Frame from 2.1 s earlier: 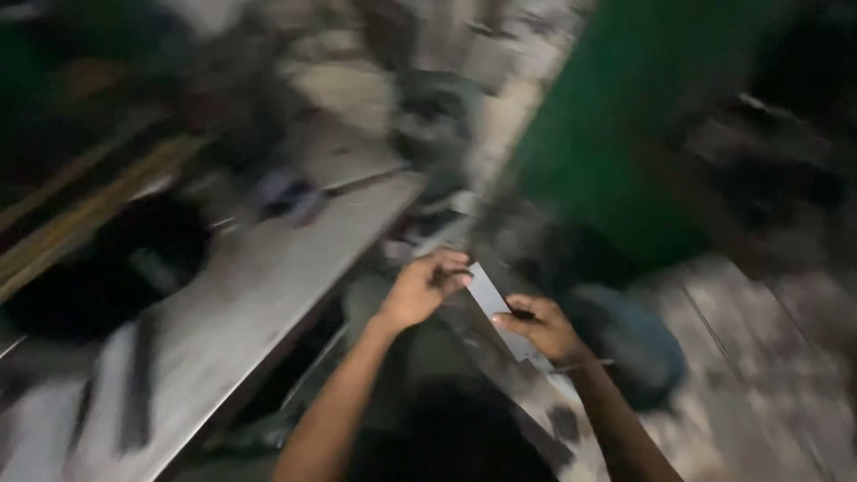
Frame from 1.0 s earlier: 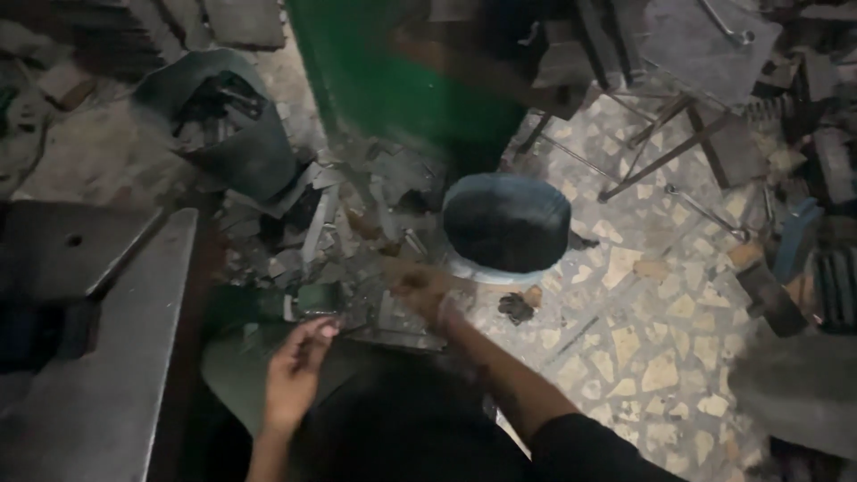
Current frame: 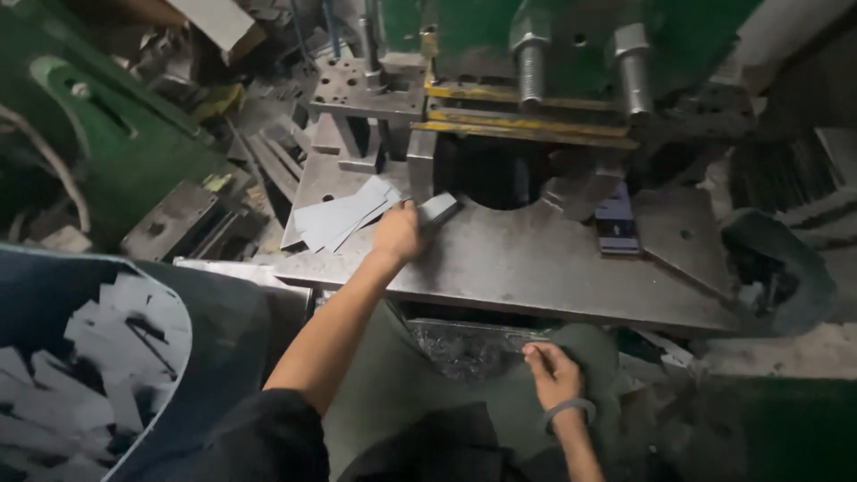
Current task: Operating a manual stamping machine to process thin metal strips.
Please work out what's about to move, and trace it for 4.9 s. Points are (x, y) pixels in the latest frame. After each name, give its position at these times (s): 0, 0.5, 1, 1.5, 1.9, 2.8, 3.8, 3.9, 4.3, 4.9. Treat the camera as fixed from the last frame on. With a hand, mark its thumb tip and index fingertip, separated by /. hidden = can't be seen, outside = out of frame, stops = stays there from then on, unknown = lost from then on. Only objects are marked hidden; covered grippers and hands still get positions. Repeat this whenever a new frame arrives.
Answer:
bunch of grey metal strips: (423, 216) (440, 213) (466, 232) (467, 290) (455, 288) (453, 273) stops
thin grey metal strip: hidden hidden hidden hidden (472, 292) (534, 124) (538, 122) (537, 123) (537, 121) (538, 146)
left hand: (421, 230)/(408, 213) (434, 233)/(425, 222) (471, 237)/(469, 244) (478, 286)/(467, 285) (470, 282)/(456, 283) (467, 276)/(462, 271) stops
right hand: (531, 352)/(528, 347) (530, 360)/(528, 356) (525, 353)/(519, 349) (494, 293)/(492, 295) (489, 284)/(484, 286) (558, 143)/(543, 134) (552, 127)/(549, 147) (550, 128)/(547, 149) (552, 126)/(546, 149) (552, 135)/(550, 144)

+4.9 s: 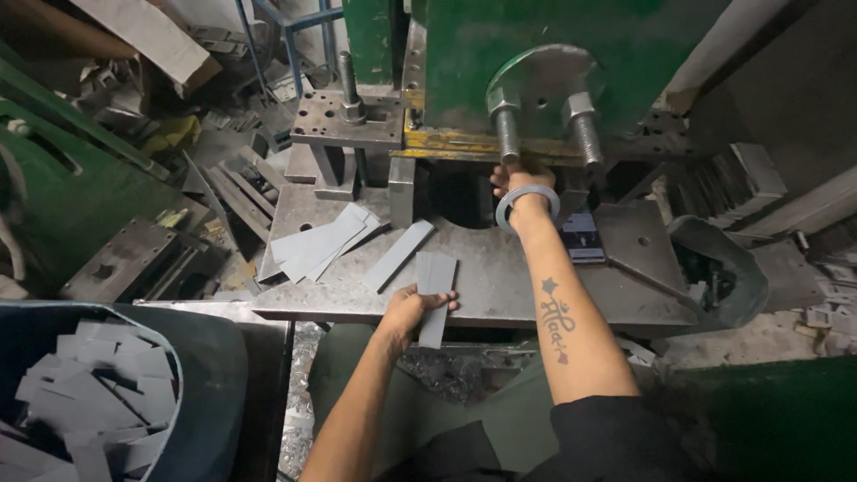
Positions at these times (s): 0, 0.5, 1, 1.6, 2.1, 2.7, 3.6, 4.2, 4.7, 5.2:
thin grey metal strip: (499, 167) (502, 186) (497, 272) (497, 272) (497, 272) (497, 272) (497, 272) (497, 272) hidden hidden
thin grey metal strip: hidden hidden hidden (458, 292) (500, 144) (496, 145) (507, 149) (512, 149) (514, 270) (503, 270)
right hand: (510, 155)/(509, 164) (507, 194)/(503, 204) (469, 278)/(473, 282) (471, 280)/(467, 270) (524, 157)/(533, 158) (508, 149)/(510, 160) (518, 143)/(518, 155) (522, 164)/(515, 158) (512, 274)/(509, 276) (494, 221)/(498, 220)

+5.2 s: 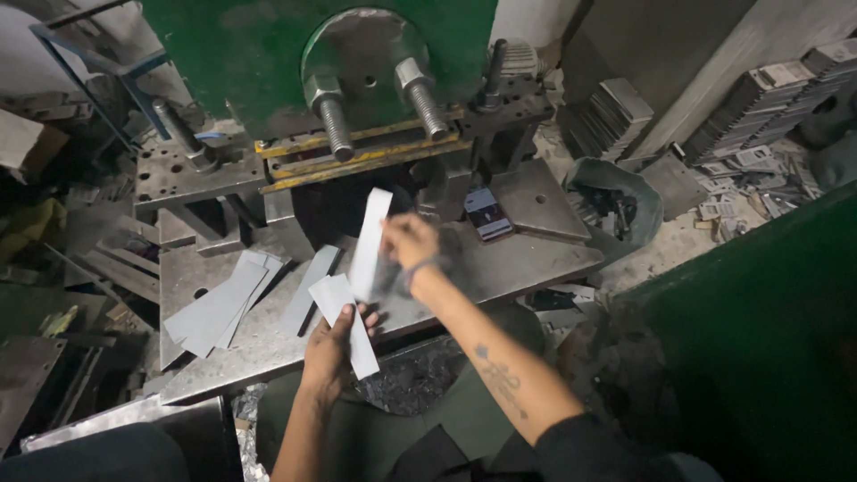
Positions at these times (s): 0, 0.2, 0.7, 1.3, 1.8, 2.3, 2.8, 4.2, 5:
bunch of grey metal strips: (347, 323) (347, 325) (346, 328) (347, 330) (347, 329) (347, 329) (347, 327) (375, 299) (365, 231)
thin grey metal strip: (371, 244) (350, 174) (347, 155) (359, 153) (358, 154) (360, 153) hidden (395, 278) (395, 278)
left hand: (347, 310)/(356, 309) (347, 311)/(355, 309) (348, 309)/(350, 312) (351, 310)/(352, 312) (351, 309)/(353, 313) (352, 310)/(353, 313) (352, 308)/(355, 310) (383, 307)/(368, 301) (440, 335)/(462, 329)
right hand: (381, 229)/(385, 226) (389, 170)/(395, 169) (380, 156)/(398, 155) (396, 148)/(402, 158) (385, 148)/(396, 157) (384, 147)/(396, 158) (386, 150)/(403, 155) (362, 281)/(371, 284) (391, 201)/(385, 199)

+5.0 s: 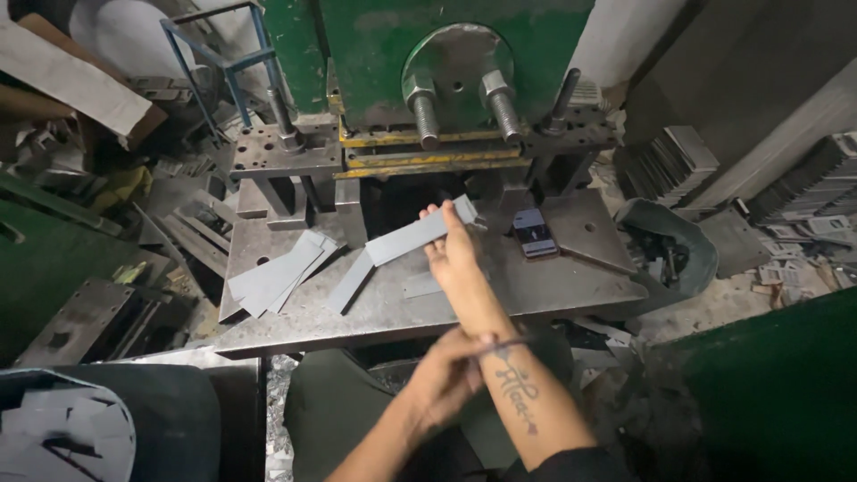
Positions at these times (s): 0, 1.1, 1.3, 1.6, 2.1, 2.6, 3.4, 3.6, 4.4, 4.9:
bunch of grey metal strips: (419, 232) (422, 222) (409, 226) (421, 259) (406, 293) (377, 297) (381, 306) stops
thin grey metal strip: hidden hidden hidden hidden hidden (425, 250) (432, 155) (434, 155) (433, 162) (432, 167)
left hand: (484, 334)/(504, 335) (513, 329)/(542, 333) (506, 343)/(528, 346) (408, 288)/(384, 274) (409, 284)/(416, 290) (379, 284)/(383, 290) (394, 305)/(386, 298) stops
right hand: (449, 207)/(442, 205) (403, 223)/(400, 220) (394, 224)/(402, 219) (414, 237)/(415, 233) (405, 262)/(410, 258) (436, 245)/(442, 242) (448, 159)/(453, 169) (448, 157)/(458, 167) (447, 160)/(453, 165) (453, 177)/(452, 174)

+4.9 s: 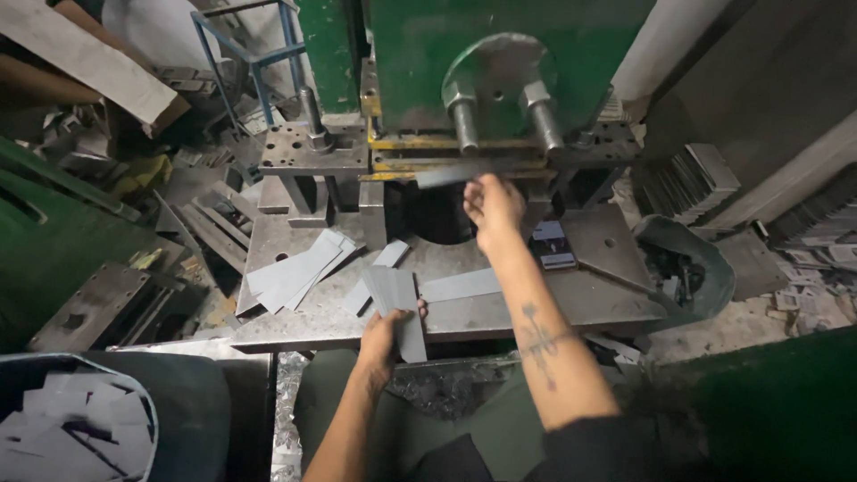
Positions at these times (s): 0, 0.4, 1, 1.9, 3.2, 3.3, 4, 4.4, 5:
thin grey metal strip: (463, 173) (471, 279) (463, 288) (463, 288) (463, 288) (463, 288) hidden hidden hidden
thin grey metal strip: hidden hidden (452, 224) (460, 163) (464, 171) (465, 171) (463, 290) stops
thin grey metal strip: hidden hidden hidden hidden hidden hidden (428, 311) (460, 188) (459, 165)
right hand: (483, 184)/(482, 181) (479, 282)/(479, 284) (465, 233)/(472, 231) (479, 172)/(483, 172) (483, 168)/(487, 168) (481, 183)/(482, 182) (437, 290)/(440, 291) (479, 196)/(485, 199) (472, 172)/(474, 174)

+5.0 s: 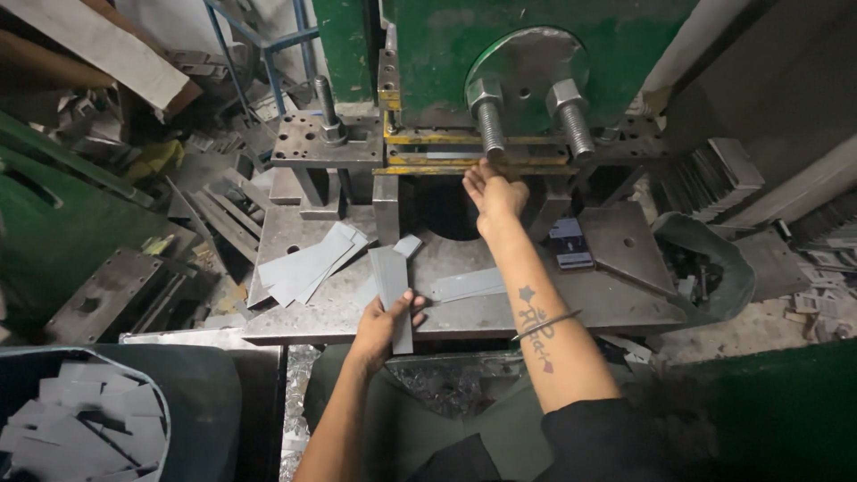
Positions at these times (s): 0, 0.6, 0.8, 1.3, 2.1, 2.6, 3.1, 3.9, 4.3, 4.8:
thin grey metal strip: (473, 155) (474, 156) (473, 156) (477, 205) (481, 281) (474, 283) stops
thin grey metal strip: hidden hidden hidden hidden hidden (453, 239) (472, 154) (474, 159) (474, 157) hidden
right hand: (485, 163)/(486, 166) (487, 161)/(493, 165) (486, 161)/(495, 164) (496, 171)/(504, 167) (486, 286)/(485, 291) (460, 247)/(465, 243) (485, 160)/(492, 160) (492, 161)/(500, 174) (492, 164)/(499, 174) (498, 156)/(504, 158)

